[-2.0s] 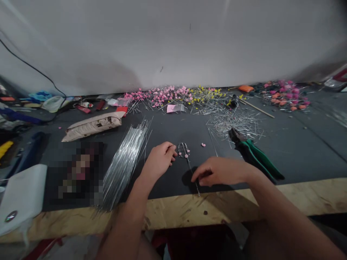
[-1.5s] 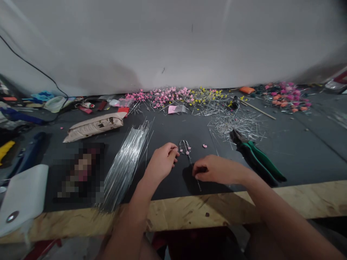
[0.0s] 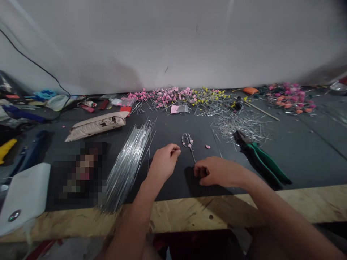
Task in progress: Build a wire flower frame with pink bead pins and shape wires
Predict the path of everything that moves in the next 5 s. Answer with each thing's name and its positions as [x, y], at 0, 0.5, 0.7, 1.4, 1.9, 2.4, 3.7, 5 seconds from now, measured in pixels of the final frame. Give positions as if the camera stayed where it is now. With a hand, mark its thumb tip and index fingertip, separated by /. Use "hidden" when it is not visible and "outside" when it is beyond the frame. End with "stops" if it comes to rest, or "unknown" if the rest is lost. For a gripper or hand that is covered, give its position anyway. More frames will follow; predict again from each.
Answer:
wire flower frame with pink beads: [191, 148] [191, 147] [190, 144] [188, 138] stops
left hand: [179, 151]/[180, 152] [179, 152]/[180, 152] [179, 151]/[180, 151] [182, 153]/[183, 152] [188, 167]/[185, 156] [194, 172]/[185, 155] [192, 172]/[182, 158] [192, 172]/[186, 157]
right hand: [203, 183]/[198, 179] [204, 182]/[199, 180] [202, 176]/[197, 175] [207, 170]/[204, 168] [217, 168]/[213, 167] [221, 167]/[216, 167] [230, 176]/[222, 176] [229, 179]/[220, 178]

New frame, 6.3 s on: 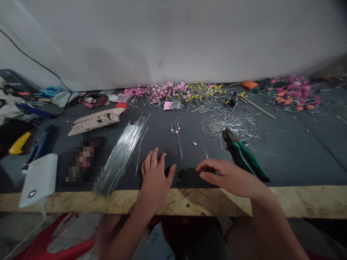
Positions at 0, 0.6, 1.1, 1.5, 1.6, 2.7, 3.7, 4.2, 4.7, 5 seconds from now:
wire flower frame with pink beads: [177, 135] [177, 135] [177, 135] [177, 135] [177, 135] [177, 135] [176, 156] stops
pink bead pin: [165, 155] [164, 151] [194, 156] [196, 155] [197, 156] [163, 140] [168, 149] [168, 152] [173, 153] [173, 153]
left hand: [173, 166]/[165, 155] [166, 156]/[166, 152] [196, 162]/[197, 158] [199, 161]/[196, 159] [199, 162]/[195, 158] [164, 143]/[162, 142] [167, 150]/[169, 151] [168, 153]/[169, 153] [172, 154]/[173, 155] [172, 154]/[174, 155]
right hand: [202, 175]/[197, 175] [202, 170]/[197, 170] [198, 161]/[195, 151] [198, 157]/[196, 156] [198, 157]/[196, 157] [182, 155]/[186, 164] [188, 176]/[193, 184] stops

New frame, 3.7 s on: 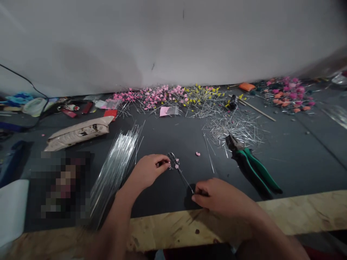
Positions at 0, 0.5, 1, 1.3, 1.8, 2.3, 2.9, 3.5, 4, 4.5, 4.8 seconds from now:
wire flower frame with pink beads: [179, 170] [177, 171] [178, 171] [178, 171] [179, 171] [179, 170] [180, 158] stops
pink bead pin: [197, 154] [197, 154] [197, 154] [197, 154] [197, 154] [197, 154] [197, 154] [197, 155] [194, 170] [199, 161] [201, 156]
pink bead pin: [169, 163] [170, 167] [175, 168] [175, 168] [176, 168] [177, 167] hidden hidden hidden hidden hidden
left hand: [169, 164]/[170, 164] [170, 168]/[171, 167] [175, 169]/[175, 169] [174, 169]/[177, 169] [175, 167]/[176, 168] [177, 167]/[176, 165] [182, 175]/[188, 169] [183, 170]/[187, 164] [189, 175]/[195, 170] [184, 171]/[187, 171] [178, 166]/[182, 164]
right hand: [195, 196]/[202, 204] [195, 196]/[201, 204] [196, 197]/[201, 204] [195, 197]/[201, 204] [196, 198]/[201, 204] [195, 197]/[202, 204] [193, 174]/[196, 183] [198, 158]/[196, 157] [194, 171]/[191, 174] [196, 166]/[198, 173] [201, 157]/[200, 158]

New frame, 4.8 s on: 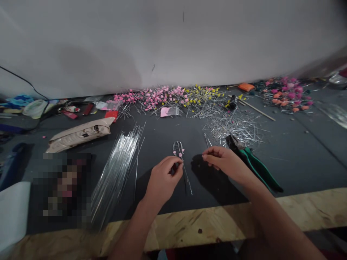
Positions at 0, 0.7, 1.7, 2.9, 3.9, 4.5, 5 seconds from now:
pink bead pin: [203, 156] [195, 168] [196, 148] stops
left hand: [180, 166]/[184, 164] [190, 171]/[197, 167] [189, 170]/[193, 167] [180, 169]/[182, 167] [169, 158]/[169, 158] [166, 152]/[166, 152] [169, 153]/[167, 154]
right hand: [203, 157]/[202, 158] [194, 168]/[194, 172] [195, 166]/[194, 157] [193, 176]/[193, 173] [202, 152]/[200, 150] [205, 152]/[203, 151] [206, 152]/[203, 150]

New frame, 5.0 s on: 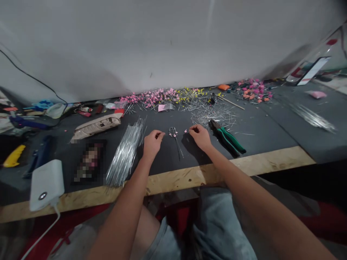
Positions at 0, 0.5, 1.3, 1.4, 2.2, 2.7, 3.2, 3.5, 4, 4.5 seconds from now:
left hand: [164, 134]/[164, 135] [162, 135]/[164, 133] [171, 155]/[168, 146] [172, 156]/[168, 146] [177, 153]/[172, 143] [177, 159]/[172, 148] [179, 159]/[172, 147] [178, 159]/[171, 147] [178, 159]/[169, 147] [179, 158]/[173, 146]

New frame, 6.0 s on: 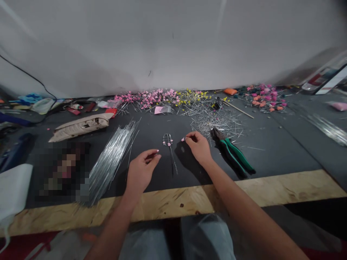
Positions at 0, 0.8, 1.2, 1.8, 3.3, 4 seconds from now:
pink bead pin: [158, 151] [171, 149] [172, 152] [173, 152] [156, 150] hidden
left hand: [159, 155]/[158, 152] [171, 152]/[171, 149] [172, 155]/[173, 152] [172, 156]/[175, 150] [158, 151]/[158, 149] [163, 149]/[164, 149]
right hand: [187, 139]/[186, 138] [175, 152]/[171, 146] [174, 153]/[171, 150] [174, 152]/[172, 155] [181, 151]/[180, 152] [182, 142]/[179, 135]

